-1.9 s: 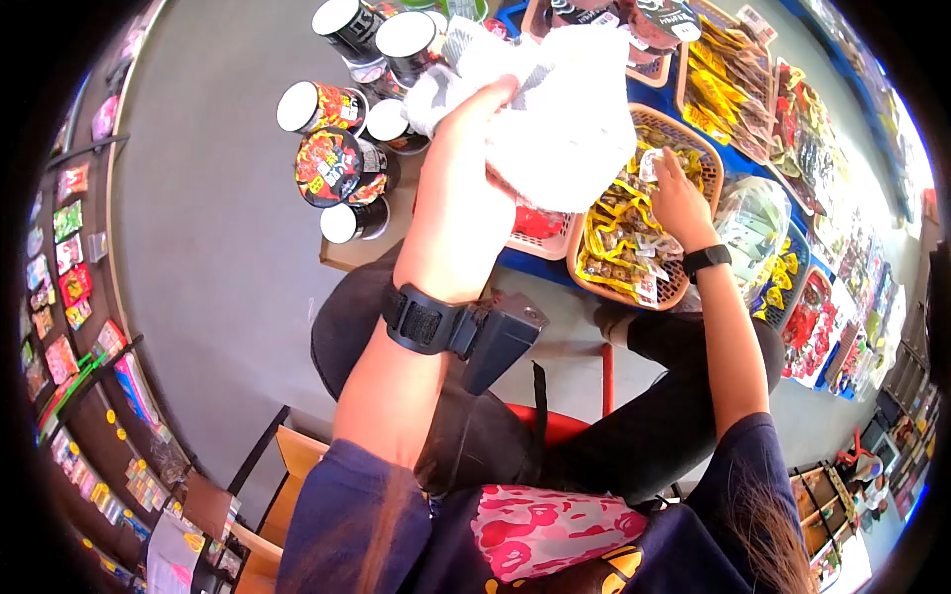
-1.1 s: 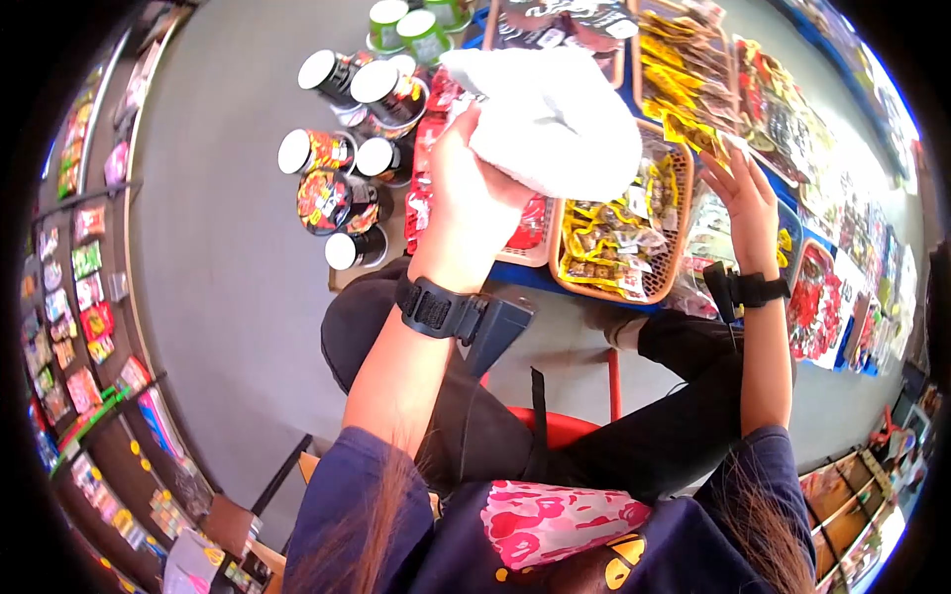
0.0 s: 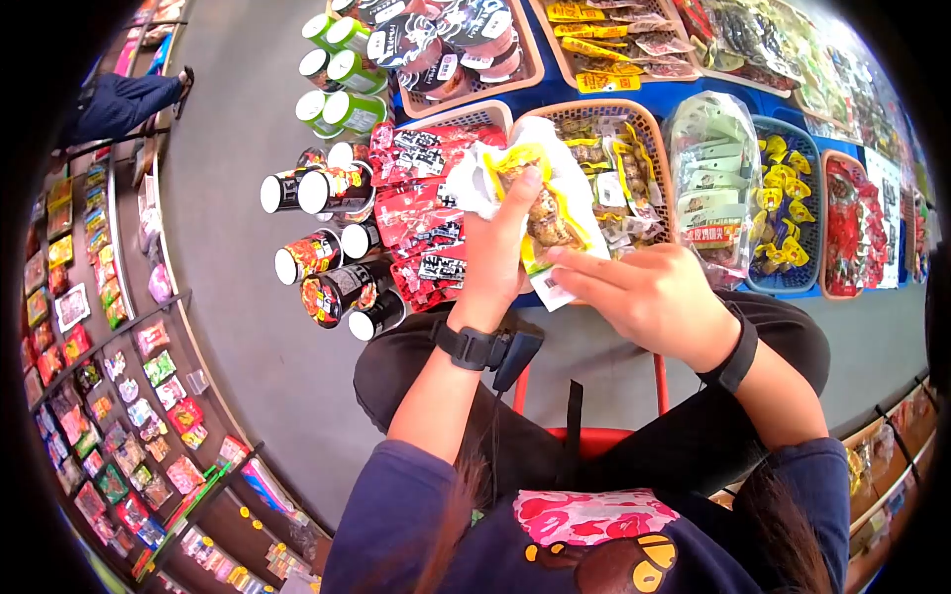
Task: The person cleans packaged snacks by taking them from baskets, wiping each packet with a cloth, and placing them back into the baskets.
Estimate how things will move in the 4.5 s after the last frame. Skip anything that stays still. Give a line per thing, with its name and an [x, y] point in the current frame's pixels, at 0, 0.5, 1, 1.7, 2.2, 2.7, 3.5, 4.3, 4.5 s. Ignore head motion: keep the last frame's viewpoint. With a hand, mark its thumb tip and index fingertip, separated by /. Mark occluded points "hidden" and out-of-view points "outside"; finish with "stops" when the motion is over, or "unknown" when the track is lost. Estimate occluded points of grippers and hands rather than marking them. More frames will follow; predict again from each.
white cloth: [550, 148] [542, 135] [511, 150] [522, 253] [535, 195] [566, 168] [563, 193] [604, 245] [619, 258]
yellow quail egg packet: [547, 220] [518, 215] [563, 231] [524, 192] hidden hidden hidden [619, 192] [640, 190]
left hand: [524, 168]/[528, 148] [479, 149]/[512, 133] [554, 188]/[546, 155] [539, 197]/[526, 157] [534, 192]/[528, 191] [597, 207]/[582, 167] [607, 219]/[595, 173] [623, 206]/[593, 193] [643, 207]/[617, 182]
right hand: [605, 286]/[584, 265] [617, 192]/[608, 169] [611, 288]/[601, 232] [538, 197]/[522, 171] [556, 162]/[521, 160] [591, 159]/[560, 163] [611, 185]/[588, 181] [632, 186]/[596, 178] [656, 195]/[616, 187]

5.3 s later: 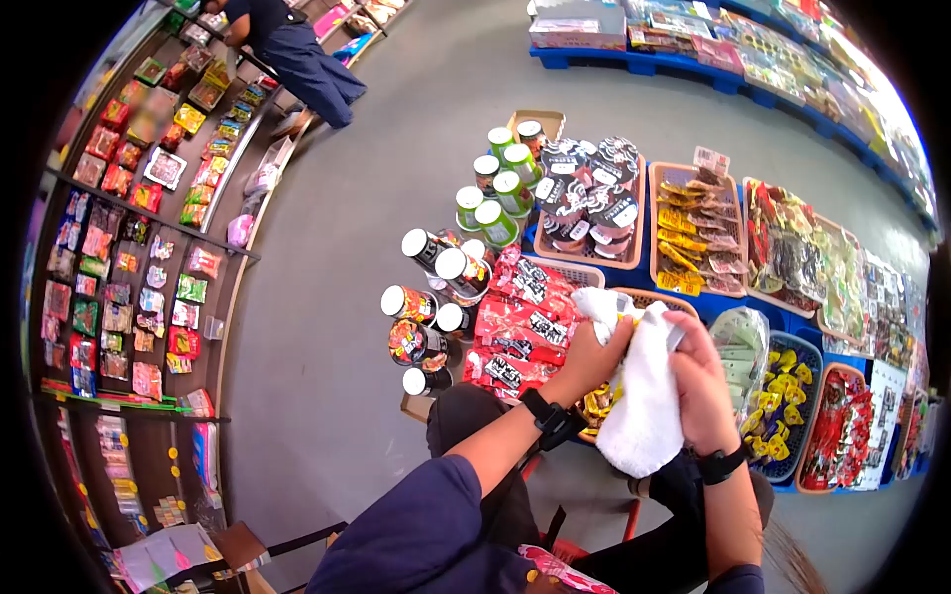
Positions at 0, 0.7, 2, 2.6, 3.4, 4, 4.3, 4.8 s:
white cloth: [642, 389] [608, 371] [601, 321] [616, 324] [547, 306] [542, 312] [552, 311] [553, 320]
yellow quail egg packet: hidden hidden hidden hidden [660, 363] [627, 352] stops
left hand: [627, 318]/[625, 329] [608, 309]/[623, 311] [602, 295]/[609, 286] [605, 289]/[618, 287] [515, 275]/[535, 262] [517, 282]/[531, 276] [523, 279]/[540, 272] [544, 302]/[540, 285]
right hand: [656, 359]/[659, 313] [627, 345]/[638, 299] [628, 356]/[624, 360] [645, 346]/[631, 349] [682, 346]/[682, 341] [656, 350]/[665, 343] [642, 353]/[646, 347] [656, 369]/[676, 367]

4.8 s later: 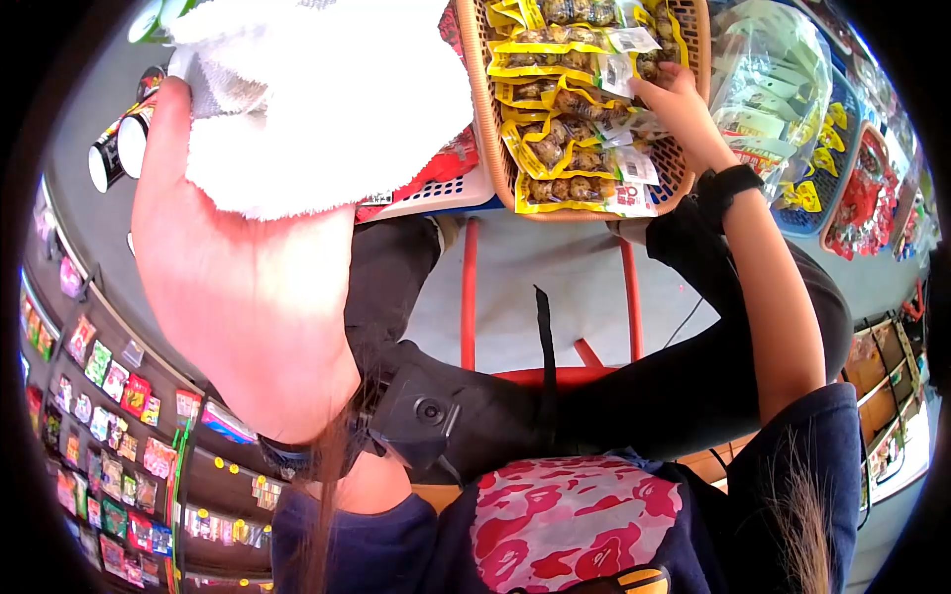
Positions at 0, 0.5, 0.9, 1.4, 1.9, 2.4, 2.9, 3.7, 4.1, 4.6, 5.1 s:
white cloth: [319, 107] [353, 104] [697, 218] [748, 212] [781, 192] [825, 180] [756, 176] [721, 214] [800, 214] [653, 31] [595, 149]
yellow quail egg packet: [654, 52] [674, 91] [800, 209] [793, 279] [744, 241] [710, 225] [660, 373] [673, 317] [744, 273] [726, 258] [714, 78]
left hand: [230, 108]/[214, 56] [143, 101]/outside [738, 90]/[745, 72] [853, 281]/[830, 130] [801, 162]/[744, 71] [752, 149]/[740, 105] [812, 263]/[784, 182] [752, 149]/[736, 110] [814, 183]/[775, 92] [799, 140]/[739, 60] unknown
right hand: [634, 74]/[662, 62] [682, 72]/[650, 78] [755, 290]/[826, 180] [829, 237]/[801, 141] [797, 139]/[725, 88] [765, 295]/[810, 225] [698, 262]/[745, 222] [721, 288]/[740, 218] [831, 196]/[801, 153] [720, 268]/[711, 188] [697, 100]/[713, 72]

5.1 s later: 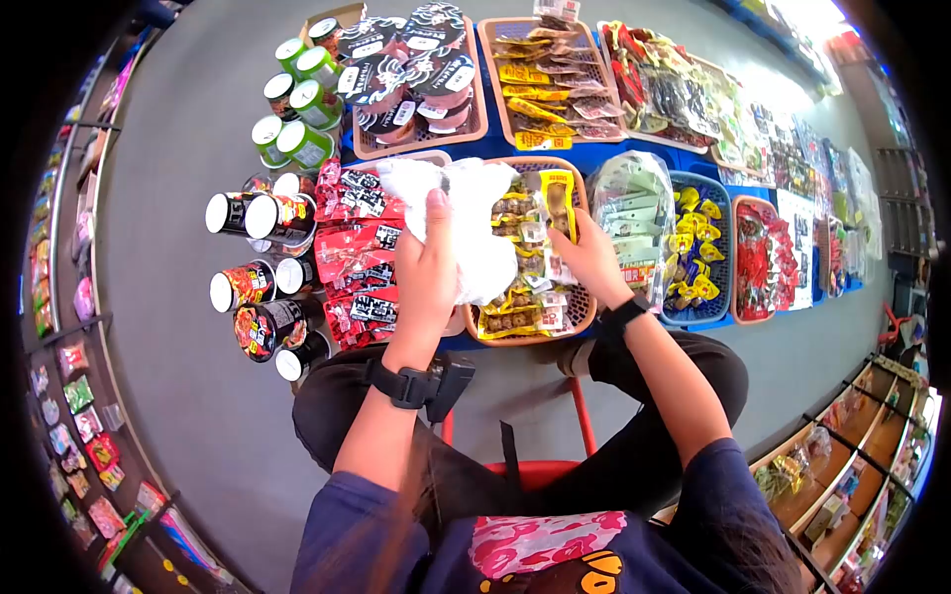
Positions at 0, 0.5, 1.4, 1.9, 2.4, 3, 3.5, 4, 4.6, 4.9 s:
white cloth: [468, 220] [464, 242] [478, 244] [444, 240] [458, 221] [467, 214] [481, 225] [566, 257] [572, 248] [569, 241]
yellow quail egg packet: [559, 220] [532, 239] hidden hidden hidden hidden hidden hidden hidden hidden
yellow quail egg packet: hidden [552, 217] [556, 211] [558, 212] [511, 248] [512, 267] [516, 269] [505, 267] [534, 265] [529, 263]
left hand: [438, 188]/[463, 202] [430, 197]/[456, 192] [459, 199]/[476, 199] [421, 208]/[454, 205] [434, 206]/[477, 197] [508, 242]/[500, 208] [516, 263]/[511, 211] [515, 257]/[508, 217] [537, 273]/[530, 228] [536, 273]/[528, 234]
right hand: [554, 235]/[565, 219] [532, 277]/[523, 265] [568, 232]/[576, 231] [579, 209]/[577, 214] [532, 300]/[514, 276] [528, 271]/[504, 265] [592, 212]/[555, 197] [586, 279]/[584, 248] [544, 258]/[548, 229] [551, 232]/[554, 204]

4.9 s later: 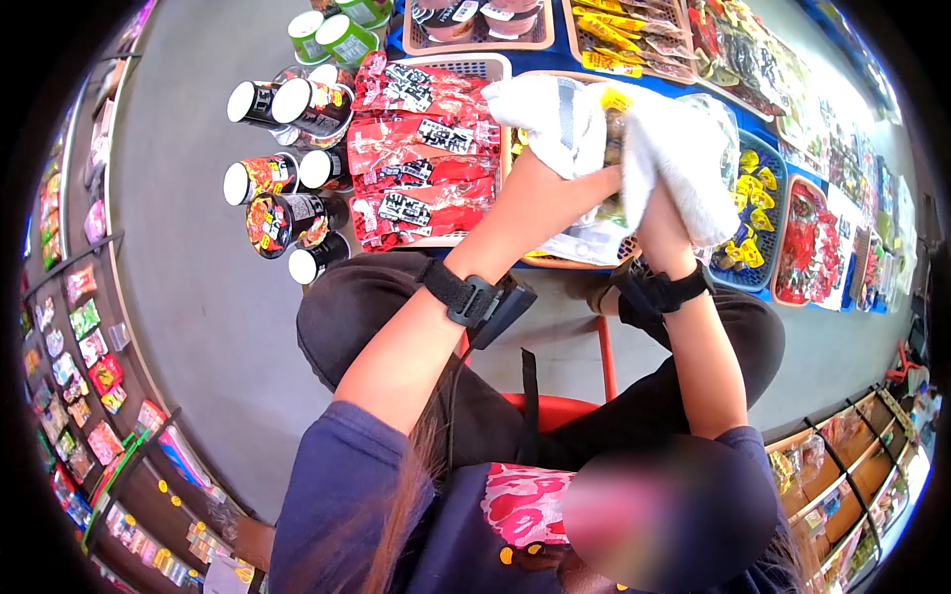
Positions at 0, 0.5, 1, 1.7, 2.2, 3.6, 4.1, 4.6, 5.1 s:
white cloth: [654, 148] [687, 139] [651, 170] [577, 144] [479, 119] [495, 181] [479, 186] [508, 186] [496, 205]
yellow quail egg packet: [606, 163] [626, 156] [635, 193] [523, 158] [583, 135] hidden hidden hidden hidden
pale green snack pouch with red label: [692, 198] [692, 198] [692, 198] [692, 198] [692, 198] [692, 198] [688, 199] [684, 199] [790, 171]
left hand: [617, 172]/[611, 131] [623, 162]/[606, 123] [584, 116]/[641, 129] [483, 78]/[505, 75] [433, 85]/[450, 79] [461, 126]/[472, 118] [457, 130]/[470, 127] [486, 117]/[498, 115] [468, 137]/[485, 130]
right hand: [634, 135]/[637, 110] [677, 156]/[667, 123] [657, 162]/[655, 136] [603, 214]/[594, 190] [597, 170]/[609, 194] unknown

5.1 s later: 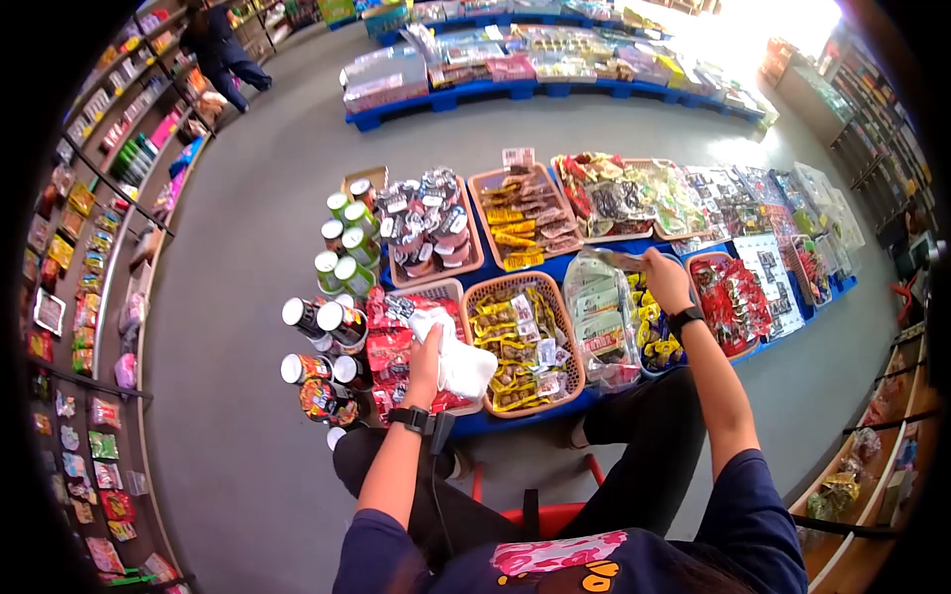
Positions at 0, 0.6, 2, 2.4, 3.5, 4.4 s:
white cloth: [458, 359] [649, 416] [568, 488] [583, 476] [579, 485] [558, 452]
pale green snack pouch with red label: [617, 261] [575, 444] [513, 482] [532, 491] [548, 486] [510, 451]
left hand: [435, 325]/[444, 322] [547, 418]/[565, 377] [519, 495]/[548, 476] [526, 484]/[547, 465] [541, 492]/[552, 468] [493, 450]/[512, 436]
right hand: [652, 253]/[655, 253] [609, 476]/[609, 479] [538, 552]/[532, 549] [549, 525]/[533, 505] [549, 529]/[558, 491] [552, 487]/[530, 459]

